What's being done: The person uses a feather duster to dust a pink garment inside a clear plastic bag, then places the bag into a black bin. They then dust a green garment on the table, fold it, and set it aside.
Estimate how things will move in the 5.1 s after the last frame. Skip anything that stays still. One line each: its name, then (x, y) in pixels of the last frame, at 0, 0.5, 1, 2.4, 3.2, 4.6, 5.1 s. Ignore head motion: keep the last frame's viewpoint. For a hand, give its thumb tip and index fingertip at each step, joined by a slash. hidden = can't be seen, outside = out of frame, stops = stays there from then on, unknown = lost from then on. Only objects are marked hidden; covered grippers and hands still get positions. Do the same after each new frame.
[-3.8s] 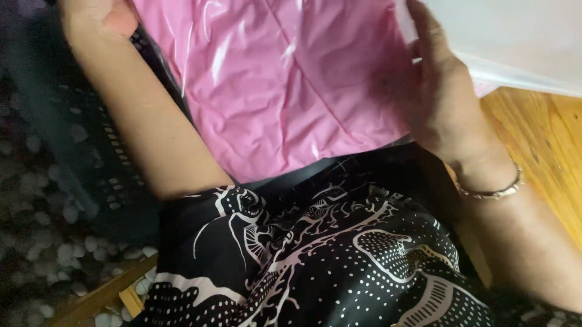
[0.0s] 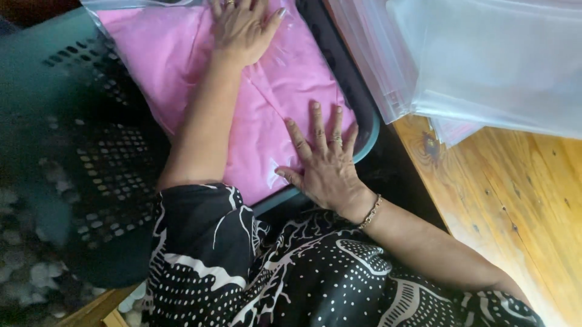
pink garment in clear plastic bag: (241, 95) (442, 175) stops
feather duster with orange handle: hidden hidden hidden outside outside (556, 265) (546, 256)
left hand: (282, 11)/outside (234, 27)/outside (260, 148)/(268, 36) (449, 196)/(474, 175) (557, 169)/(562, 130) (573, 142)/outside (581, 104)/outside
right hand: (274, 173)/(287, 118) (285, 183)/(286, 138) (290, 182)/(298, 162) (538, 259)/(562, 251) outside (562, 305)/(561, 296) (564, 313)/(562, 297)

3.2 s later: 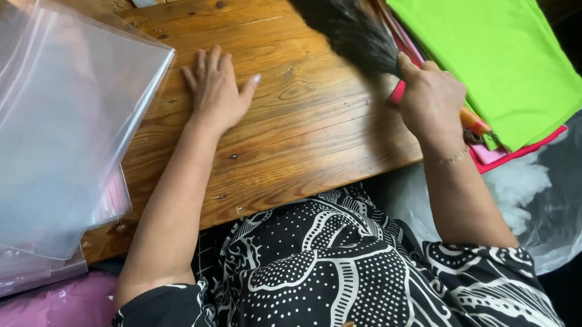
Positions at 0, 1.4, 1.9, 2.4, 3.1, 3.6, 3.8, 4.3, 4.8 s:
feather duster with orange handle: (387, 56) (353, 112) (340, 119) (326, 120) (380, 95) stops
lime green cloth: (491, 64) (491, 64) (491, 64) (491, 64) (491, 56) (494, 49) (487, 52) (432, 33) (285, 80)
left hand: (257, 76)/(229, 54) (219, 68)/(221, 41) (170, 62)/(182, 10) (200, 42)/(205, 19) (415, 63)/(419, 67) (431, 12)/(423, 24) outside/(398, 4) outside (190, 126)/(170, 71)
right hand: (410, 88)/(396, 57) (389, 129)/(388, 119) (395, 134)/(382, 125) (376, 136)/(361, 123) (451, 83)/(454, 82) (471, 81)/(473, 86) (442, 115)/(463, 107) (456, 102)/(457, 98) (380, 148)/(396, 104)

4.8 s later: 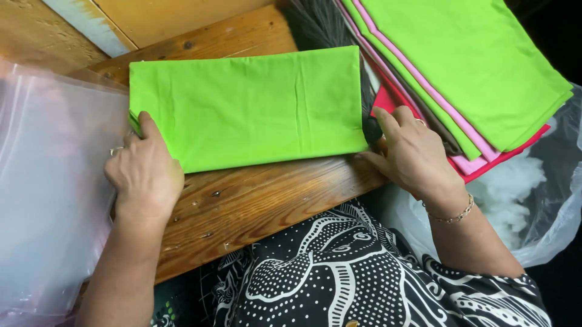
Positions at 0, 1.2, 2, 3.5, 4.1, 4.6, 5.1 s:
feather duster with orange handle: (341, 38) (286, 107) (230, 136) (349, 101) (369, 92) (366, 98) (348, 110)
lime green cloth: (247, 107) (234, 114) (247, 100) (235, 106) (255, 118) (251, 114) (234, 127)
left hand: (167, 158)/(139, 108) (220, 117)/(191, 86) (229, 138)/(198, 117) (162, 91)/(161, 93) (215, 110)/(211, 99) (264, 157)/(253, 144) (219, 104)/(218, 101)
right hand: (359, 159)/(371, 112) (313, 154)/(317, 147) (269, 165)/(245, 132) (356, 118)/(352, 87) (369, 114)/(369, 77) (370, 119)/(369, 85) (357, 133)/(353, 100)

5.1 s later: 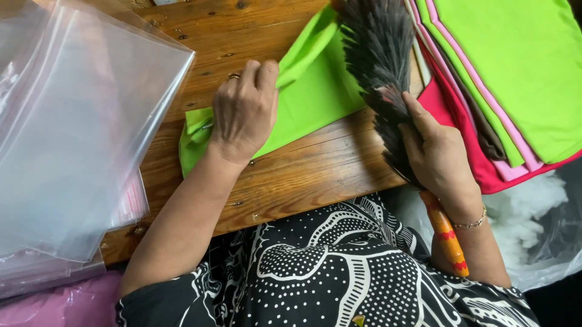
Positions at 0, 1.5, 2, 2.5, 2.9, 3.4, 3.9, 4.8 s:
feather duster with orange handle: (391, 104) (412, 100) (397, 106) (394, 100) (368, 111) (379, 89) (395, 83) (320, 120)
lime green cloth: (296, 98) (274, 77) (284, 128) (276, 128) (290, 132) (280, 92) (273, 87) (292, 101)
left hand: (270, 76)/(272, 72) (306, 92)/(304, 89) (325, 137)/(306, 138) (378, 210)/(385, 201) (303, 115)/(285, 79) (301, 113)/(285, 81) (362, 156)/(353, 135) (309, 115)/(279, 69)
right hand: (403, 127)/(406, 93) (422, 123)/(428, 85) (414, 133)/(415, 89) (407, 125)/(410, 87) (382, 135)/(377, 101) (392, 114)/(391, 78) (403, 110)/(407, 73) (349, 147)/(339, 115)

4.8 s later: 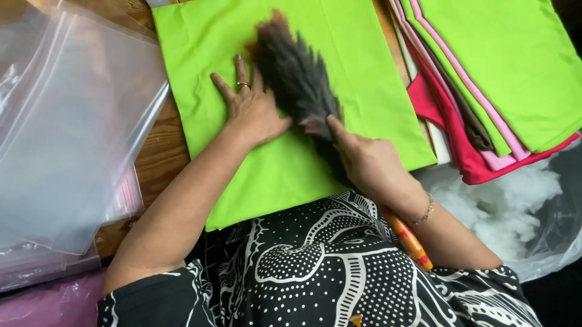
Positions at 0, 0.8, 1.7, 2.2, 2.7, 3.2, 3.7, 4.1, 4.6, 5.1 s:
feather duster with orange handle: (314, 123) (281, 105) (366, 69) (358, 89) (311, 122) (267, 116) (366, 65) (343, 76) (283, 106) (289, 94)
lime green cloth: (286, 104) (293, 98) stops
left hand: (303, 118)/(273, 75) (270, 92)/(234, 42) (258, 83)/(232, 45) (258, 81)/(229, 44) (262, 83)/(233, 43) (261, 93)/(219, 37) (258, 81)/(219, 40) (263, 84)/(232, 40) (262, 77)/(225, 36) (290, 106)/(258, 67)
right hand: (343, 148)/(332, 117) (319, 125)/(296, 92) (382, 87)/(378, 59) (382, 118)/(374, 86) (346, 142)/(332, 113) (296, 130)/(274, 101) (370, 98)/(369, 66) (371, 101)/(359, 66) (326, 130)/(305, 98) (327, 105)/(315, 81)

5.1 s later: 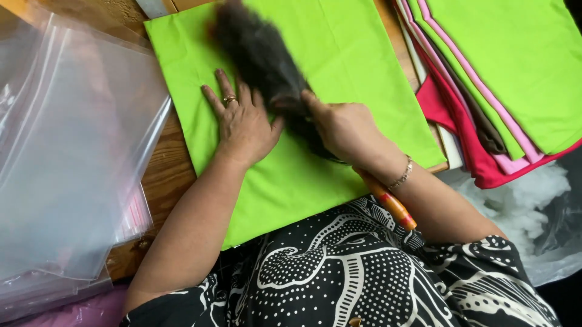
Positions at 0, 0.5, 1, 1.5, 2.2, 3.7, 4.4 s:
feather duster with orange handle: (286, 102) (303, 105) (365, 74) (264, 89) (350, 107) (357, 100) (305, 124)
lime green cloth: (293, 104) (283, 105) (283, 105) (283, 105) (283, 111) (277, 133) (256, 102)
left hand: (287, 113)/(255, 75) (250, 90)/(206, 47) (253, 95)/(214, 46) (256, 100)/(231, 59) (274, 100)/(244, 71) (312, 114)/(302, 66) (241, 78)/(232, 25)
right hand: (324, 111)/(311, 88) (329, 134)/(315, 103) (379, 104)/(377, 74) (294, 104)/(280, 81) (382, 129)/(366, 100) (371, 121)/(372, 96) (330, 151)/(321, 123)

